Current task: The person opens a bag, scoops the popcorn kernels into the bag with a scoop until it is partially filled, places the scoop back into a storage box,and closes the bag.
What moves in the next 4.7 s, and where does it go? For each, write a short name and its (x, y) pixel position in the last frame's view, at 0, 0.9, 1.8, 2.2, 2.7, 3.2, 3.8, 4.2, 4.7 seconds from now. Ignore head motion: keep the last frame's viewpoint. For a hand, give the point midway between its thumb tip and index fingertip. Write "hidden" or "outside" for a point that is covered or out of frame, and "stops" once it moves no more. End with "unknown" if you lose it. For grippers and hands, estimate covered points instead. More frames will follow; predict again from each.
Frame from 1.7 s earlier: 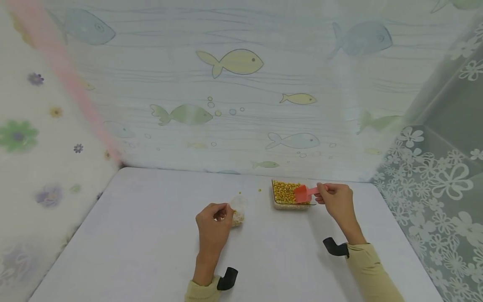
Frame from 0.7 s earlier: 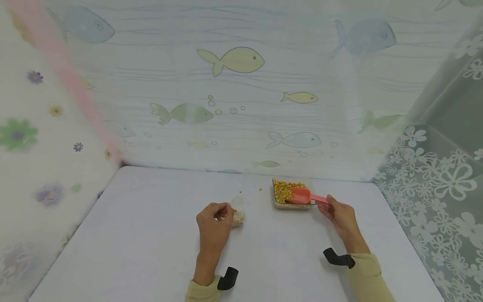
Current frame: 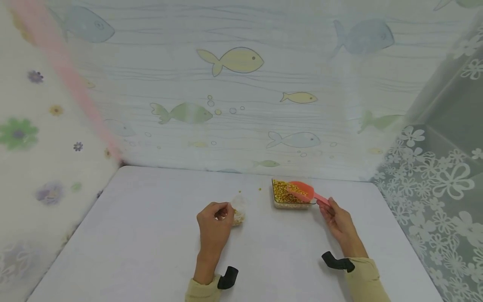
pink plastic scoop: (303, 192) (300, 191) (272, 198) (257, 201) (249, 202) (246, 203) stops
right hand: (326, 198) (321, 197) (294, 199) (279, 196) (271, 194) (268, 190) (261, 190) (260, 192) (256, 195)

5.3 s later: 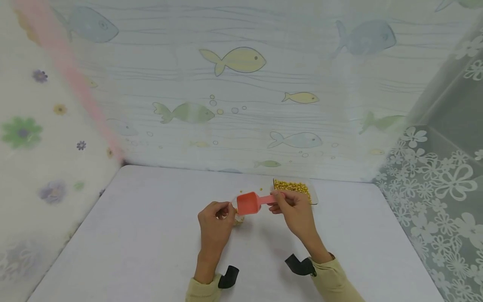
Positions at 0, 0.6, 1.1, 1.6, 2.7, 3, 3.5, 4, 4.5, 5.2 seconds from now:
pink plastic scoop: (250, 203) (273, 204) (303, 199) (312, 193) (302, 196) (303, 195) (304, 192) (305, 190) (304, 192) (290, 198)
right hand: (269, 194) (298, 200) (328, 199) (333, 190) (323, 195) (324, 196) (326, 198) (326, 197) (324, 198) (309, 201)

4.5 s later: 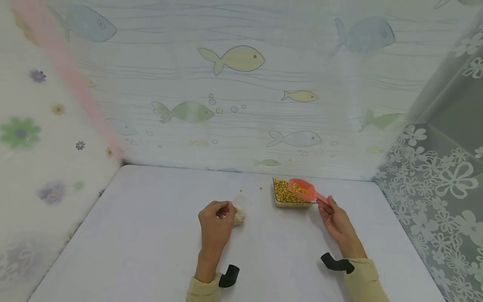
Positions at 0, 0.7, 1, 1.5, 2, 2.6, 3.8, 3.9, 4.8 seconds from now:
pink plastic scoop: (304, 190) (290, 197) (275, 200) (255, 200) (251, 200) (250, 203) (247, 205) (247, 206) (250, 208)
small clear plastic bag: (239, 211) (238, 212) (239, 212) (238, 214) (237, 215) (238, 216) (239, 221) stops
right hand: (324, 196) (309, 200) (297, 201) (278, 195) (274, 196) (273, 195) (263, 192) (263, 192) (269, 200)

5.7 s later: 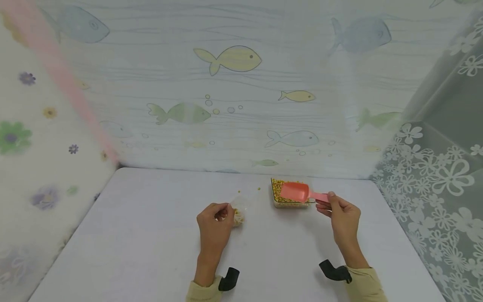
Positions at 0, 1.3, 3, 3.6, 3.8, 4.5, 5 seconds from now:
pink plastic scoop: (297, 192) (300, 194) (299, 188) (298, 189) (297, 189) (281, 198) (264, 202)
right hand: (324, 192) (319, 189) (321, 193) (320, 194) (319, 194) (304, 198) (287, 200)

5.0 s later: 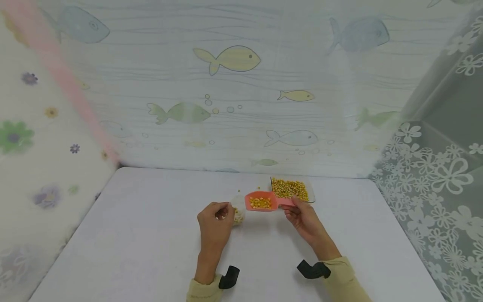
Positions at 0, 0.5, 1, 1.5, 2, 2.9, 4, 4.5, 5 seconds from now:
pink plastic scoop: (263, 201) (251, 201) (247, 201) (247, 202) (245, 204) (245, 202) (305, 189) (301, 188) (297, 190)
right hand: (287, 199) (275, 196) (270, 193) (268, 190) (264, 189) (259, 187) (323, 182) (317, 182) (316, 187)

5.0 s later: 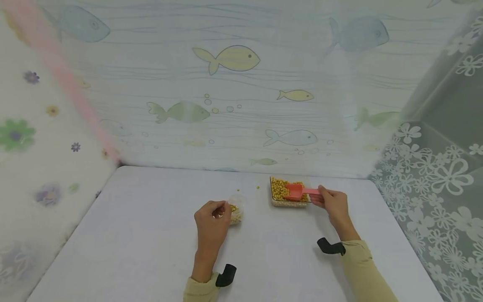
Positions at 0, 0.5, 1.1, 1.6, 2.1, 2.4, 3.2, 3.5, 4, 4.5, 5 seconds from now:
pink plastic scoop: (297, 191) (297, 193) (297, 188) (296, 187) (289, 193) (277, 199) (251, 201) (248, 202) (244, 202) stops
right hand: (316, 187) (316, 193) (319, 193) (318, 193) (310, 199) (300, 202) (275, 198) (271, 196) (265, 190) (258, 187) (258, 188)

